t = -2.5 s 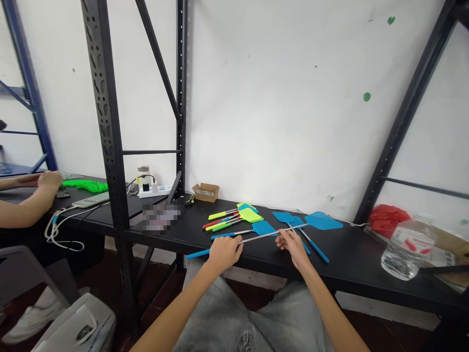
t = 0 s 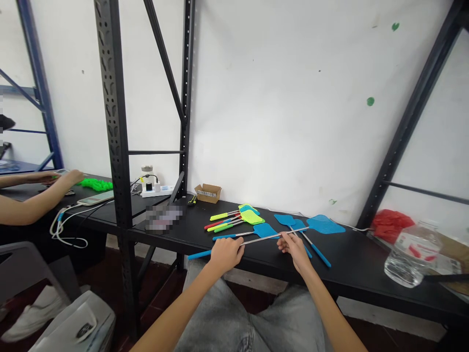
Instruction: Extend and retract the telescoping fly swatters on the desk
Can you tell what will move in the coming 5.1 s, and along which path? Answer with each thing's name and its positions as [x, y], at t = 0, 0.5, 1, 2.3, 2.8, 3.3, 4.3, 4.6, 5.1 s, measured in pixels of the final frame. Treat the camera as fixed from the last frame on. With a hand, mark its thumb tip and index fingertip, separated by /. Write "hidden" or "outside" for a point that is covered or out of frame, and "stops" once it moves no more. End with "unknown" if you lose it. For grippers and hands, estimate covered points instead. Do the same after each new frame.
left hand: [243, 246]/[239, 246] [242, 246]/[239, 246] [246, 245]/[239, 247] [247, 245]/[247, 244] [250, 245]/[248, 245] [248, 245]/[244, 249] [256, 245]/[252, 244] [257, 246]/[254, 245] [256, 241]/[256, 242]
right hand: [282, 232]/[279, 238] [282, 231]/[279, 239] [282, 232]/[279, 237] [275, 234]/[271, 241] [273, 236]/[269, 243] [285, 229]/[278, 234] [282, 229]/[277, 236] [275, 232]/[268, 238] [273, 232]/[269, 230]

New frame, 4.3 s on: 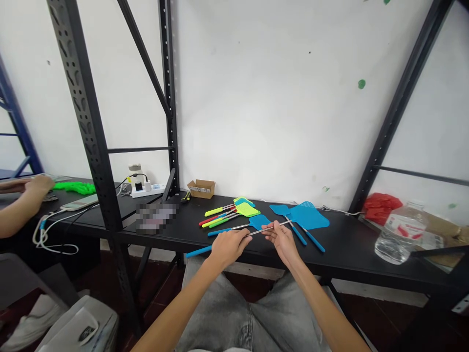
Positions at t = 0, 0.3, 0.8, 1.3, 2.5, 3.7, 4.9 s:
blue telescoping fly swatter: [259, 232] [258, 233] [256, 230] [248, 231] [263, 227] [273, 229] [280, 223]
blue telescoping fly swatter: [240, 227] [240, 227] [240, 227] [240, 227] [240, 227] [240, 227] [241, 236]
left hand: [250, 238]/[247, 237] [252, 239]/[250, 238] [251, 234]/[251, 235] [244, 235]/[243, 236] [251, 235]/[254, 230] [265, 258]/[271, 248] [254, 249]/[251, 235]
right hand: [276, 221]/[271, 227] [269, 224]/[263, 230] [268, 224]/[263, 222] [278, 219]/[276, 223] [278, 218]/[275, 223] [274, 227]/[273, 217] [261, 238]/[259, 231]

